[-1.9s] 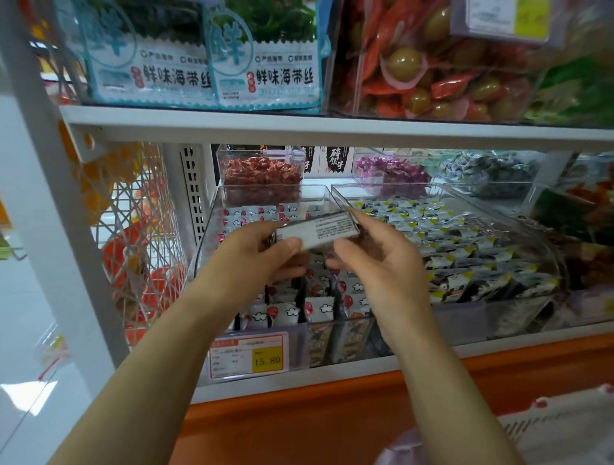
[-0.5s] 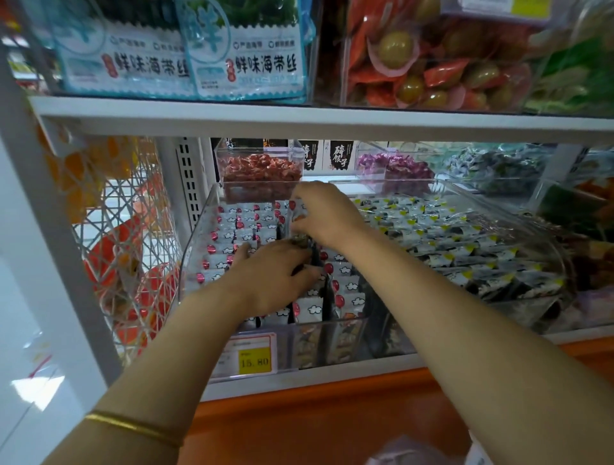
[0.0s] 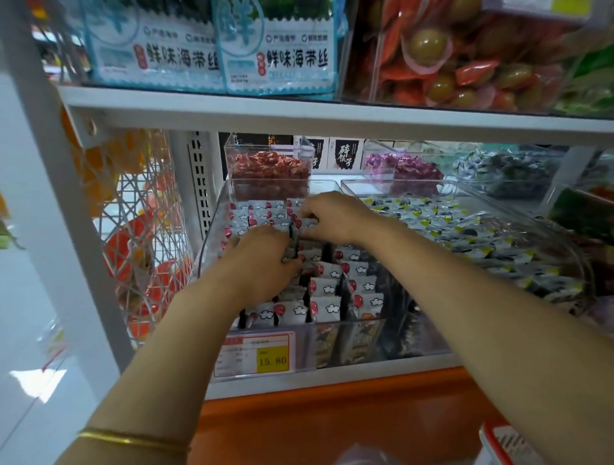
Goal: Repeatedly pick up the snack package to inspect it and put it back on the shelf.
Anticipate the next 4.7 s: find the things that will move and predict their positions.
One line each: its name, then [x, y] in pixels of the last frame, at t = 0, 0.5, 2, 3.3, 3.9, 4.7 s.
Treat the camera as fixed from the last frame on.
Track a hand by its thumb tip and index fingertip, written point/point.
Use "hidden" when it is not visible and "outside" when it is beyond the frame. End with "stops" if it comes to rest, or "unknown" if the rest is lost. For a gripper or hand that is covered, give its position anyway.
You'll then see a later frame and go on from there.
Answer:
small white and yellow snack packet: hidden [310, 225] [360, 233] [355, 228] [358, 237] [371, 259]
left hand: [299, 257]/[286, 263] [299, 253]/[286, 262] [309, 232]/[306, 209] [300, 233]/[303, 232] [330, 239]/[323, 224] [347, 250]/[346, 239]
right hand: [301, 226]/[300, 218] [322, 218]/[311, 228] [400, 200]/[402, 209] [401, 241]/[403, 228] [402, 232]/[398, 230] [401, 227]/[392, 241]

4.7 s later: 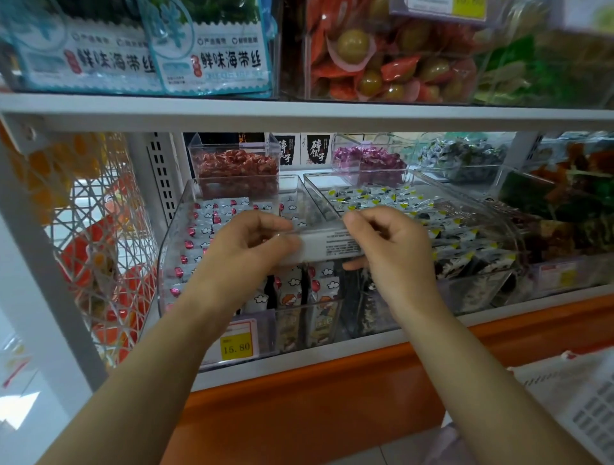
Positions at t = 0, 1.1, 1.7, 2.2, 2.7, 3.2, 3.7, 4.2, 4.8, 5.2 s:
small white and yellow snack packet: [321, 245] [316, 259] [316, 257] [317, 257] [334, 212] [329, 200] [274, 184] [263, 211] hidden hidden
left hand: [298, 239]/[298, 228] [293, 248]/[300, 220] [295, 248]/[305, 234] [290, 236]/[307, 229] [271, 211]/[259, 184] [285, 226]/[266, 233] [285, 233]/[269, 234] [280, 231]/[279, 217] [260, 235]/[252, 229] [248, 228]/[240, 228]
right hand: [348, 213]/[340, 227] [338, 236]/[338, 251] [330, 245]/[329, 233] [338, 238]/[332, 231] [353, 204]/[350, 205] [339, 188]/[346, 190] [278, 179]/[279, 168] [266, 209]/[259, 206] [263, 205]/[260, 205] [279, 176]/[277, 180]

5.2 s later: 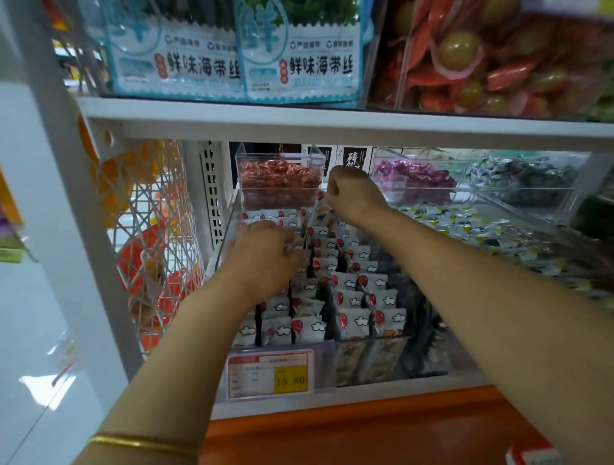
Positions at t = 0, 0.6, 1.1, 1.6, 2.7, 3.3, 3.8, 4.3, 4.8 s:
small white and yellow snack packet: [318, 209] [372, 247] [360, 247] [367, 242] [381, 271] [369, 281] [375, 279] [367, 255] [376, 208]
left hand: [302, 245]/[291, 243] [305, 247]/[297, 222] [310, 245]/[310, 259] [311, 260]/[315, 241] [349, 265]/[350, 245] [349, 254]/[344, 267] [351, 269]/[358, 253] [331, 234]/[342, 245] [310, 227]/[312, 222]
right hand: [333, 190]/[333, 195] [417, 224]/[428, 234] [410, 258]/[412, 248] [420, 260]/[415, 243] [410, 240]/[401, 259] [394, 249]/[388, 259] [406, 259]/[403, 274] [376, 263]/[381, 222] [376, 205]/[393, 193]

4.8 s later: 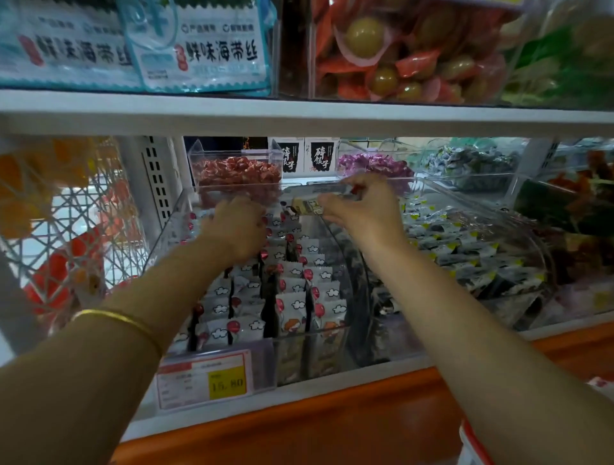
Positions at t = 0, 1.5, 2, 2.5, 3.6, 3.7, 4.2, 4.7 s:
small white and yellow snack packet: [319, 200] [264, 193] [261, 200] hidden hidden hidden hidden hidden
small white and yellow snack packet: hidden hidden hidden hidden [253, 260] [255, 269] [270, 270] [275, 272]
right hand: [317, 197]/[335, 184] [256, 195]/[261, 171] [254, 202]/[255, 185] [264, 194]/[260, 192] [296, 231]/[300, 225] [297, 242]/[299, 241] [295, 256]/[296, 248] [311, 262]/[307, 249]

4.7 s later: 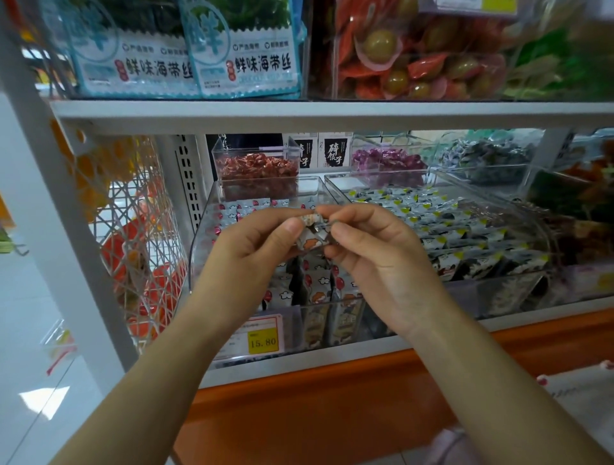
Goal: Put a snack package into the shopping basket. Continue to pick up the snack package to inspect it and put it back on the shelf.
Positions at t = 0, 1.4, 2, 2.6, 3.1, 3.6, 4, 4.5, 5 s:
small white and yellow snack packet: [313, 233] outside outside outside hidden hidden hidden hidden hidden
small white and yellow snack packet: [346, 307] [346, 307] [346, 307] [346, 307] [346, 307] [346, 285] [361, 232] [328, 221] [331, 224]
left hand: [298, 224]/[321, 213] [568, 396]/[562, 398] [548, 399]/[546, 402] [448, 300]/[446, 322] [300, 245]/[305, 234] [312, 248]/[316, 237] [319, 237]/[326, 232] [280, 218]/[291, 222] [281, 213]/[288, 232]
right hand: [336, 235]/[333, 224] outside outside [483, 266]/[476, 267] [342, 253]/[334, 251] [341, 251]/[352, 250] [401, 201]/[400, 213] [375, 225]/[363, 219] [372, 230]/[373, 217]

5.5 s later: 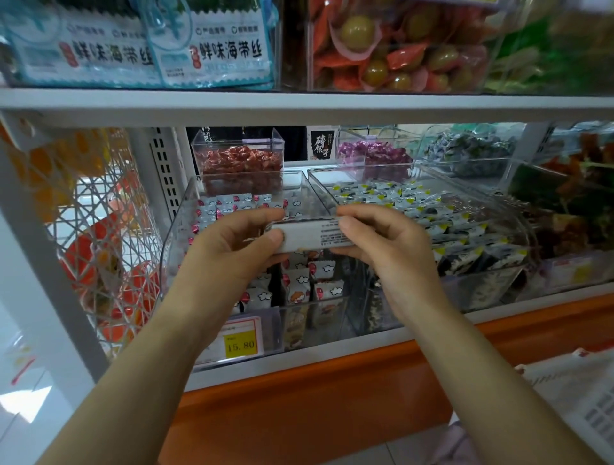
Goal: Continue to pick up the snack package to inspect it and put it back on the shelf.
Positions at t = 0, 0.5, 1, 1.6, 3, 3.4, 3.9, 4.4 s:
small white and yellow snack packet: [311, 234] [323, 250] [318, 254] [375, 214] [326, 311] stops
small white and yellow snack packet: hidden hidden hidden hidden hidden [318, 266] [325, 244] [314, 216]
left hand: [278, 232]/[288, 210] [299, 243]/[299, 240] [285, 233]/[294, 247] [294, 262]/[324, 272] [296, 276]/[300, 247] [294, 281]/[304, 242] [296, 260]/[295, 219] [266, 209]/[277, 225]
right hand: [338, 223]/[334, 211] [344, 216]/[347, 238] [342, 221]/[342, 241] [391, 200]/[391, 203] [312, 253]/[309, 244] [315, 254]/[315, 252] [336, 204]/[334, 206] [359, 214]/[352, 207]

